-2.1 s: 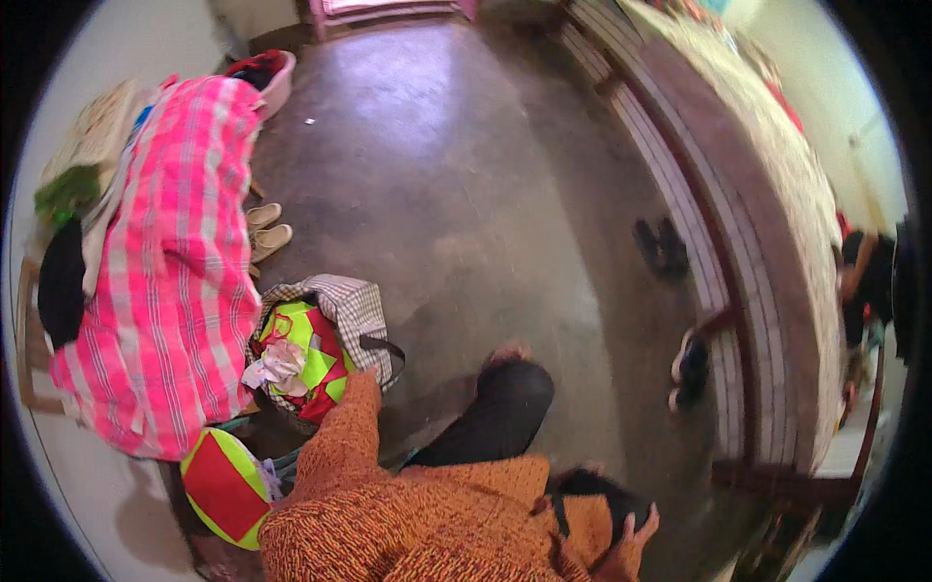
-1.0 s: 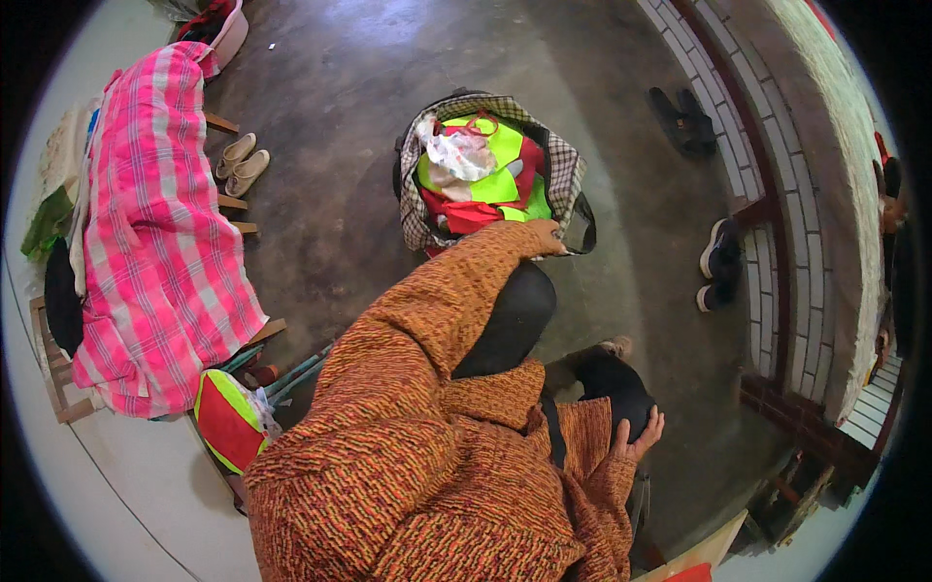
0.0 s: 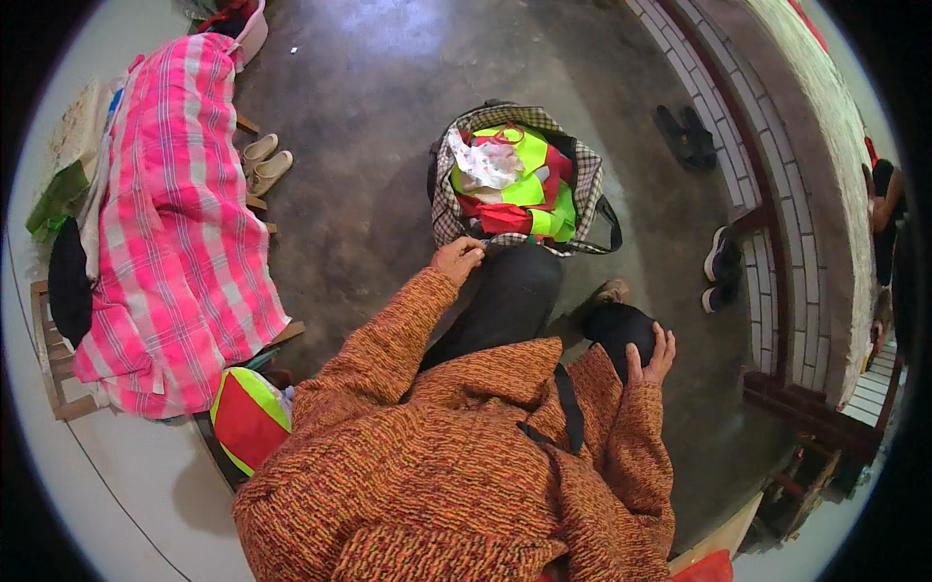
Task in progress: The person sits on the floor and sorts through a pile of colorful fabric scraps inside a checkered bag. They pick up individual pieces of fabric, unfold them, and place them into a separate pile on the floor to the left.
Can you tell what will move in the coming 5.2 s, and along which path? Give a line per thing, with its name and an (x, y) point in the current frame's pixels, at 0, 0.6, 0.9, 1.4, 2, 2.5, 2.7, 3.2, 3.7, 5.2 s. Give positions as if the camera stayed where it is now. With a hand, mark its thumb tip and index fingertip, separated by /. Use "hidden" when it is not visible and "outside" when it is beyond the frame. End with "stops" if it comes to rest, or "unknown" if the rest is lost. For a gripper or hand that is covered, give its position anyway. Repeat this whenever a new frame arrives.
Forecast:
white patterned fabric scrap: (485, 163) (485, 163) (485, 163) (485, 163) (485, 163) (503, 164) (510, 164) (528, 156) (506, 137) (513, 132)
neon green angular fabric scrap: (527, 148) (527, 148) (527, 148) (527, 148) (527, 148) (517, 136) (515, 138) (536, 138) (523, 125) (552, 100)
left hand: (477, 253)/(480, 248) (421, 185)/(428, 179) (410, 171)/(420, 162) (406, 155)/(405, 150) (397, 123)/(394, 122) (381, 125)/(385, 121) (386, 124)/(391, 122) (415, 127)/(422, 129) (428, 124)/(435, 125) (492, 123)/(501, 126)
right hand: (629, 346)/(657, 326) (622, 314)/(650, 291) (626, 314)/(653, 293) (633, 312)/(657, 287) (540, 211)/(543, 158) (516, 185)/(532, 143) (524, 185)/(532, 151) (552, 180)/(562, 149) (536, 141)/(542, 124) (562, 128)/(551, 115)

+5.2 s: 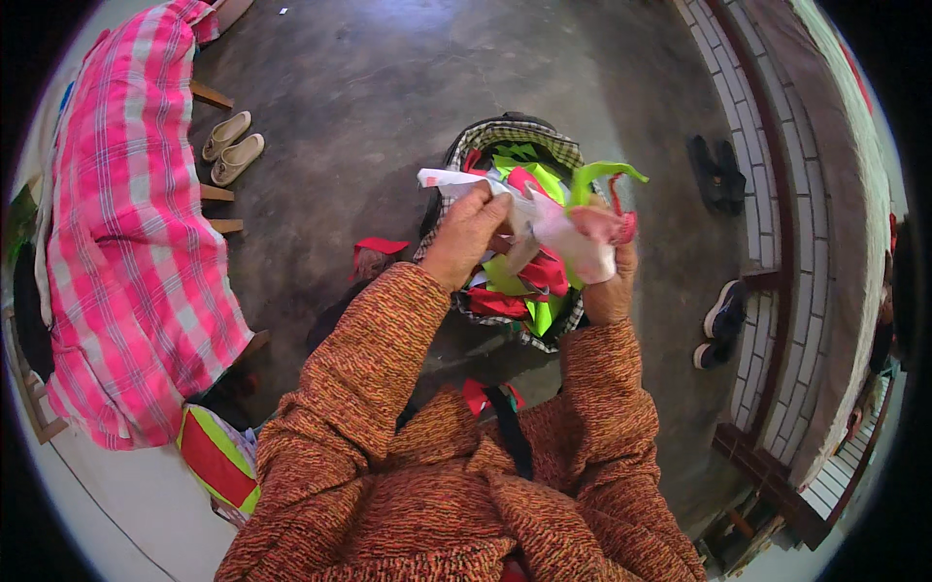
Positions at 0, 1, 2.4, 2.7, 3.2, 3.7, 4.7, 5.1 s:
white patterned fabric scrap: (532, 218) (318, 167) (345, 227) stops
neon green angular fabric scrap: (597, 180) (370, 144) (340, 176) stops
narrow gray fabric strip: hidden (497, 239) (493, 232) (508, 220) (491, 170) (480, 147) (262, 132) (266, 199)
pink fabric scrap: (533, 196) (533, 196) (533, 196) (533, 196) (533, 196) (529, 214) (346, 166) (339, 209)
left hand: (505, 197)/(517, 197) (335, 150)/(326, 130) (483, 220)/(476, 178) (501, 250)/(502, 189) (489, 190)/(508, 196) (488, 187)/(506, 205) (318, 126)/(326, 120) (280, 166)/(276, 171)
right hand: (602, 231)/(590, 202) (587, 221)/(596, 204) (529, 241)/(532, 213) (540, 229)/(541, 217) (571, 220)/(588, 199) (550, 236)/(560, 232) (566, 219)/(573, 200) (532, 253)/(554, 212)

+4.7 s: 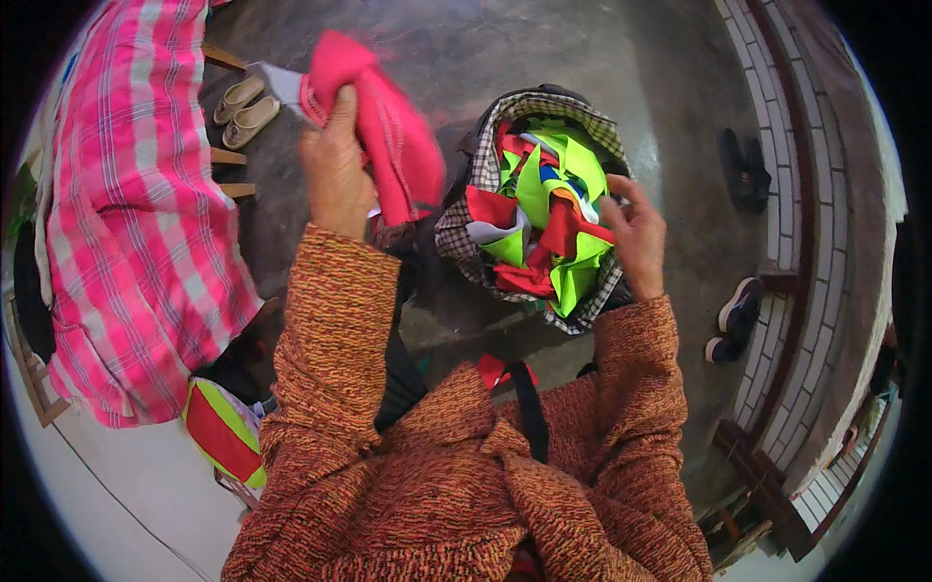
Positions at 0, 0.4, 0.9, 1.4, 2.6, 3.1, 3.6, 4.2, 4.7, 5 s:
narrow gray fabric strip: (284, 87) (283, 163) (310, 182) (348, 208) stops
pink fabric scrap: (382, 128) (365, 175) (412, 169) stops
red fabric scrap with cream lining: (565, 227) (558, 226) (575, 212) (564, 177) (548, 162) (356, 138) (366, 166) stops
neon green scrap with gray tip: (504, 242) (504, 242) (504, 242) (504, 242) (504, 242) (504, 242) (522, 228) (548, 232) (468, 135) (431, 130)
rounded neon green fabric scrap: hidden hidden hidden hidden hidden hidden hidden hidden (566, 202) (553, 186)
left hand: (347, 85)/(355, 78) (298, 128)/(294, 134) (402, 109)/(405, 100) (551, 177)/(559, 170) (495, 136)/(500, 134) (342, 114)/(339, 106) (347, 120)/(331, 111) (561, 206)/(558, 186) (475, 125)/(471, 110) (416, 109)/(414, 100)
right hand: (603, 201)/(609, 181) (561, 231)/(584, 191) (595, 205)/(604, 194) (639, 181)/(605, 169) (627, 177)/(610, 162) (517, 244)/(509, 207) (540, 223)/(543, 208) (586, 201)/(574, 174) (599, 194)/(602, 179) (552, 223)/(555, 189)

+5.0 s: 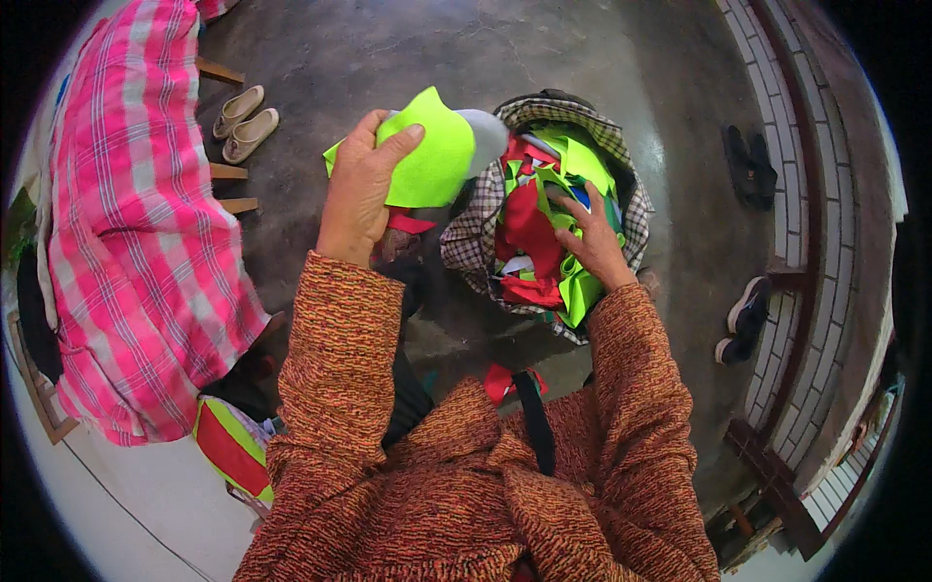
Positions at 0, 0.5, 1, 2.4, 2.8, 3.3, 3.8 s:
neon green scrap with gray tip: (434, 150) (344, 155) (422, 174) stops
rounded neon green fabric scrap: (561, 196) (578, 197) (597, 197) (592, 228) (597, 238) (470, 160) (539, 147)
blue fabric scrap: (581, 196) (550, 186) (580, 151) (607, 166) (609, 179) (647, 180) (557, 192)
left hand: (417, 127)/(415, 115) (325, 141)/(315, 126) (433, 144)/(419, 115) (561, 207)/(574, 192) (566, 217)/(579, 197) (439, 113)/(459, 106) (555, 187)/(554, 166)
right hand: (560, 234)/(563, 200) (600, 215)/(618, 179) (634, 202)/(636, 195) (635, 215)/(597, 190) (627, 208)/(608, 192) (697, 198)/(668, 164) (555, 240)/(553, 199)

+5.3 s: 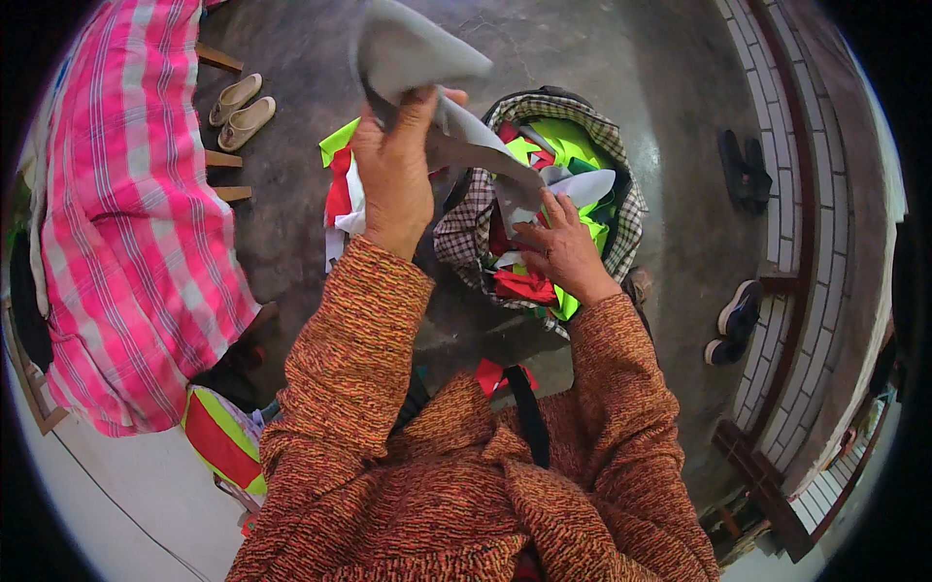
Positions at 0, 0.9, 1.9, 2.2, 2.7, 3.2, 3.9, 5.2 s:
large gray fabric scrap: (437, 105) (423, 132) (492, 135) (534, 150) (534, 160) (583, 163) (318, 126) (366, 192)
neon green and gray fabric strip: (582, 204) (549, 189) (550, 270) (547, 277) (567, 279) (576, 217) (332, 171) hidden
neon green, red and gray fabric bunch: hidden hidden hidden hidden hidden hidden (573, 240) (599, 206)
left hand: (425, 82)/(436, 77) (392, 94)/(409, 95) (490, 107)/(508, 104) (560, 159)/(564, 137) (524, 146)/(520, 118) (562, 219)/(556, 183) (309, 153)/(293, 141) (523, 186)/(511, 159)
right hand: (531, 256)/(523, 228) (557, 190)/(570, 169) (566, 255)/(569, 211) (532, 257)/(527, 233) (603, 258)/(589, 214) (634, 214)/(608, 195) (580, 231)/(582, 214) (643, 205)/(654, 181)

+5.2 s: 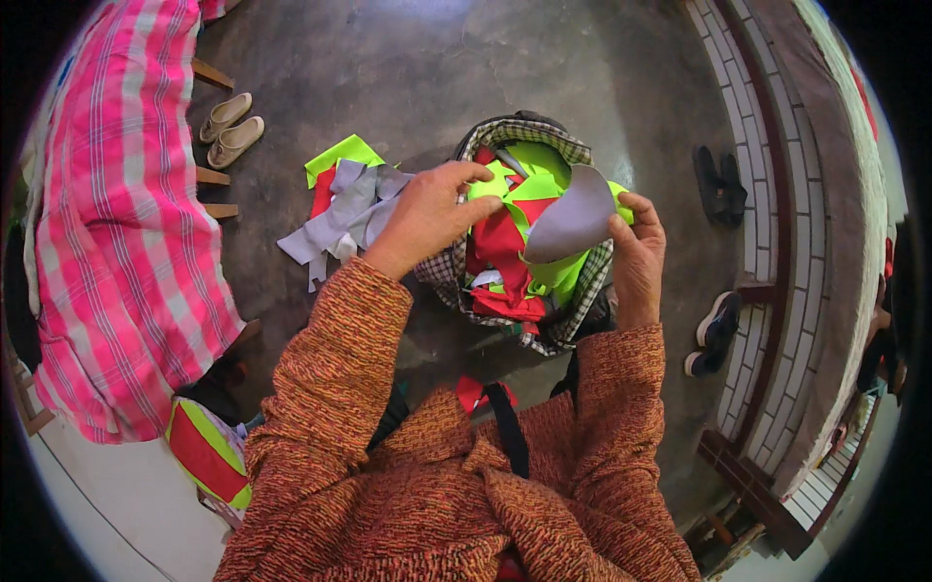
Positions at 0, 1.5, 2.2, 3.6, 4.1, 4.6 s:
neon green, red and gray fabric bunch: (568, 221) (575, 187) (562, 197) (450, 207) (314, 197) (317, 201)
left hand: (495, 204)/(484, 180) (552, 240)/(534, 176) (525, 197)/(532, 182) (559, 270)/(551, 257) (449, 153)/(452, 146) (458, 144)/(458, 140)
right hand: (610, 218)/(620, 195) (570, 225)/(545, 211) (588, 219)/(563, 193) (554, 223)/(541, 208) (415, 230)/(419, 206) (549, 245)/(550, 230)

